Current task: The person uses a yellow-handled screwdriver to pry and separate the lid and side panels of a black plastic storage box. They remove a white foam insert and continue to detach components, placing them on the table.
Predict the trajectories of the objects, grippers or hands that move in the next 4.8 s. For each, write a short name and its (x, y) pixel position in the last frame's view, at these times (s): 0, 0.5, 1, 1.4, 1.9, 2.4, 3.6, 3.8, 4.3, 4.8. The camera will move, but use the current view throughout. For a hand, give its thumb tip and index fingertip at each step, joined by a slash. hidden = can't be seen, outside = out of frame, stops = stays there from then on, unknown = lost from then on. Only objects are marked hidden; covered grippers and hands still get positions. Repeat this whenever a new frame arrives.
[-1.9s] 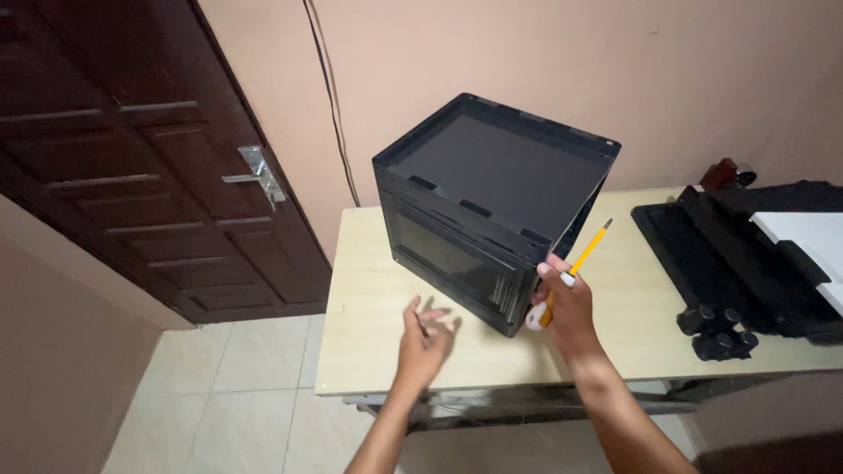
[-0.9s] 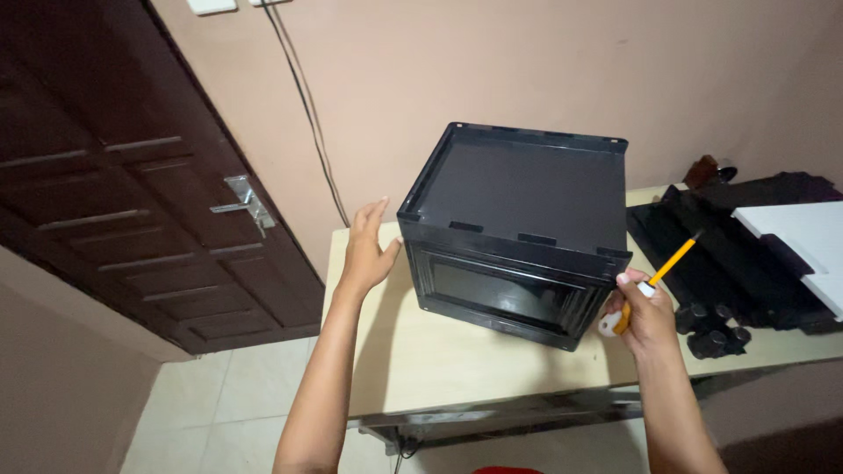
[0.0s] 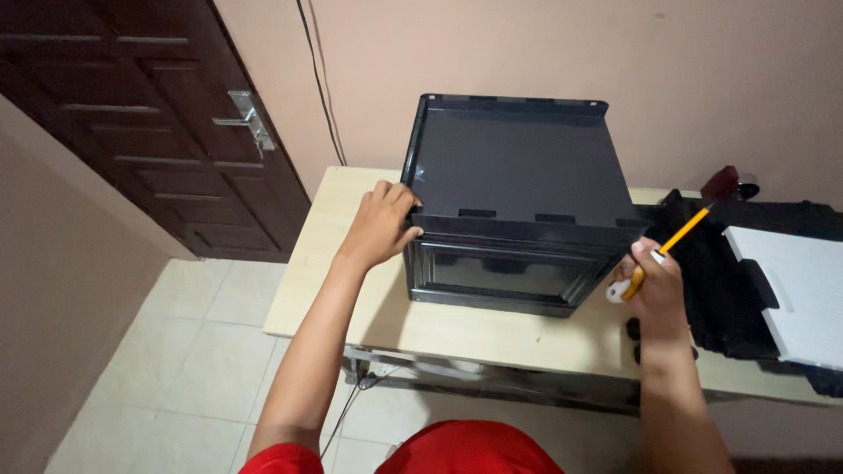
yellow-handled screwdriver: (653, 261) (654, 263) (545, 334) (401, 337) (396, 323) (394, 312) (410, 309) stops
left hand: (420, 233)/(417, 204) (421, 246)/(420, 218) (449, 330)/(437, 298) (403, 363)/(408, 331) (396, 334)/(400, 296) (397, 324)/(402, 294) (421, 315)/(413, 280) (422, 320)/(415, 288) stops
right hand: (639, 247)/(636, 243) (638, 249)/(637, 239) (552, 325)/(540, 320) (391, 334)/(392, 315) (428, 247)/(429, 215) (429, 247)/(433, 218) (434, 241)/(438, 224) (430, 243)/(437, 224) (430, 239)/(434, 215) (431, 238)/(435, 215)

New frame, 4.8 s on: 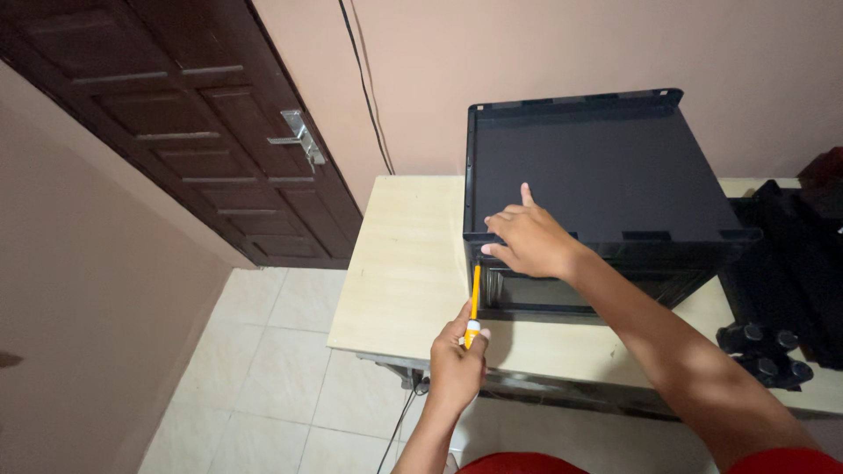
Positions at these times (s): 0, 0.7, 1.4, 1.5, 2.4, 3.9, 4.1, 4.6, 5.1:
black plastic storage box: (595, 205) (591, 206) (598, 205) (595, 210) (590, 210) (574, 220) (575, 220) (572, 218) (566, 214)
yellow-handled screwdriver: (473, 324) (469, 322) (474, 322) (474, 326) (498, 336) (508, 321) (510, 321) (521, 343) (667, 354)
left hand: (486, 334)/(474, 302) (481, 328)/(471, 296) (484, 336)/(473, 304) (483, 336)/(470, 302) (500, 342)/(496, 319) (474, 264)/(486, 234) (476, 263)/(488, 232) (478, 260)/(489, 230) (471, 256)/(480, 228)
right hand: (486, 250)/(489, 226) (479, 249)/(488, 236) (483, 248)/(491, 234) (484, 249)/(491, 236) (516, 346)/(507, 328) (499, 327)/(504, 314) (502, 330)/(518, 310) (510, 350)/(521, 336) (651, 330)/(666, 313)

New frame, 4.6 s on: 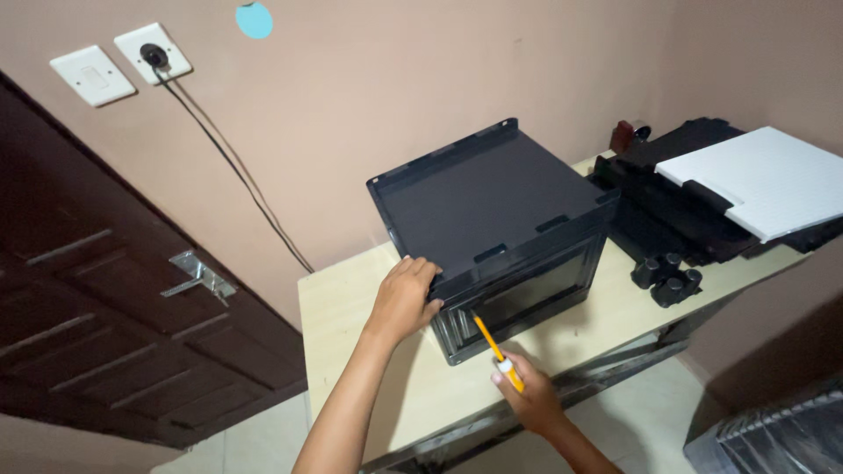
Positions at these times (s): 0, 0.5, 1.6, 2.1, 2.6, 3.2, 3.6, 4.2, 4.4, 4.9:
black plastic storage box: (493, 240) (487, 238) (477, 246) (467, 244) (471, 248) (472, 262) (466, 261) (475, 265) (475, 265) (466, 265)
yellow-handled screwdriver: (503, 363) (610, 313) (583, 185) (568, 172) (598, 235) (581, 337) (569, 327) (594, 303) (598, 289) (586, 255)
left hand: (438, 304)/(436, 275) (432, 303)/(428, 276) (532, 292)/(515, 269) (558, 284)/(542, 269) (571, 292)/(548, 270) (379, 251)/(348, 240) (372, 264)/(372, 262) (394, 302)/(383, 299) (405, 309)/(393, 304) (420, 328)/(399, 325)
right hand: (497, 374)/(500, 358) (589, 301)/(592, 283) (568, 186)/(552, 176) (554, 181)/(535, 164) (588, 223)/(571, 221) (560, 339)/(552, 311) (547, 325)/(547, 296) (574, 305)/(564, 287) (579, 292)/(569, 285) (569, 267)/(567, 260)

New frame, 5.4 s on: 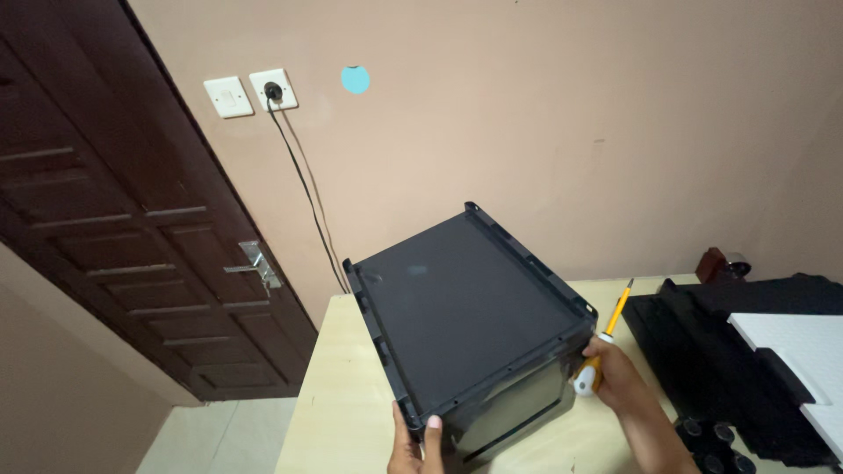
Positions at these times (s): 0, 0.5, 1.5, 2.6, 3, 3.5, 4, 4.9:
yellow-handled screwdriver: (603, 341) (599, 315) (611, 371) (551, 469) (593, 441) (601, 440) outside outside
left hand: (432, 422)/(397, 403) (480, 442)/(430, 415) (453, 414)/(433, 360) (456, 402)/(439, 367) (499, 392)/(476, 362) (505, 387)/(482, 361) (542, 409)/(544, 377) (548, 406)/(547, 376)
right hand: (584, 346)/(569, 335) (587, 326)/(583, 318) (593, 373)/(592, 348) (523, 469)/(530, 423) (567, 441)/(568, 411) (578, 446)/(573, 409) outside outside

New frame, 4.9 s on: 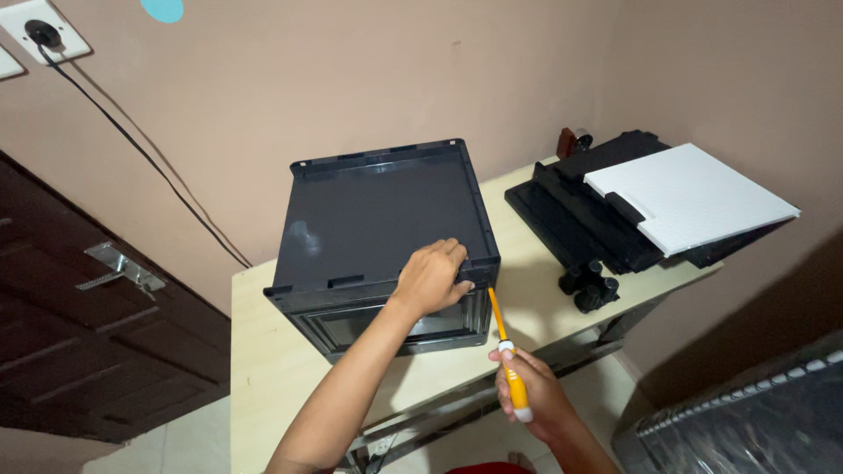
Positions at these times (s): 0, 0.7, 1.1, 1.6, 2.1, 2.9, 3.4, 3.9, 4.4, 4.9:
yellow-handled screwdriver: (507, 349) (501, 351) (506, 353) (504, 354) (512, 356) (412, 383) (314, 354) (311, 356) (307, 362) (458, 334)
left hand: (466, 287)/(459, 262) (465, 289)/(454, 265) (464, 290)/(454, 268) (468, 288)/(457, 262) (469, 290)/(461, 262) (302, 309)/(260, 265) (268, 278)/(284, 267) (290, 263)/(303, 274) (287, 266)/(304, 274) (286, 266)/(289, 285)
right hand: (508, 354)/(492, 361) (508, 352)/(487, 359) (512, 356)/(492, 361) (501, 361)/(488, 363) (509, 362)/(497, 364) (413, 388)/(402, 394) (309, 357)/(308, 369) (310, 352)/(304, 369) (307, 359)/(300, 374) (446, 335)/(437, 341)

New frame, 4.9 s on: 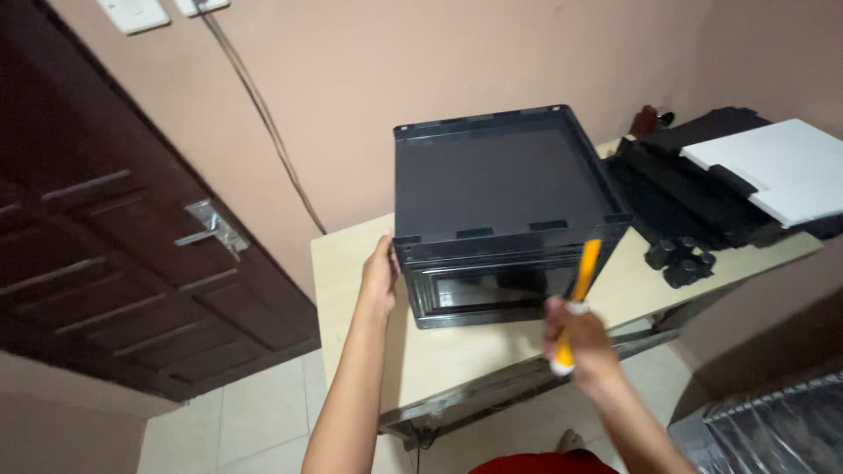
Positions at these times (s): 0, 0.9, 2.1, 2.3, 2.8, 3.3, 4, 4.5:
yellow-handled screwdriver: (576, 307) (633, 220) (604, 187) (603, 185) (606, 184) (605, 177) (609, 171) (625, 147)
left hand: (388, 232)/(392, 251) (391, 232)/(395, 234) (373, 244)/(381, 238) (373, 243)/(380, 241) (376, 237)/(383, 232) (380, 235)/(388, 232) (393, 234)/(402, 232) (394, 237)/(405, 235)
right hand: (563, 307)/(550, 313) (608, 220)/(614, 236) (584, 190)/(581, 197) (584, 187)/(581, 196) (586, 185)/(581, 194) (583, 176)/(582, 185) (593, 171)/(583, 177) (608, 152)/(595, 158)

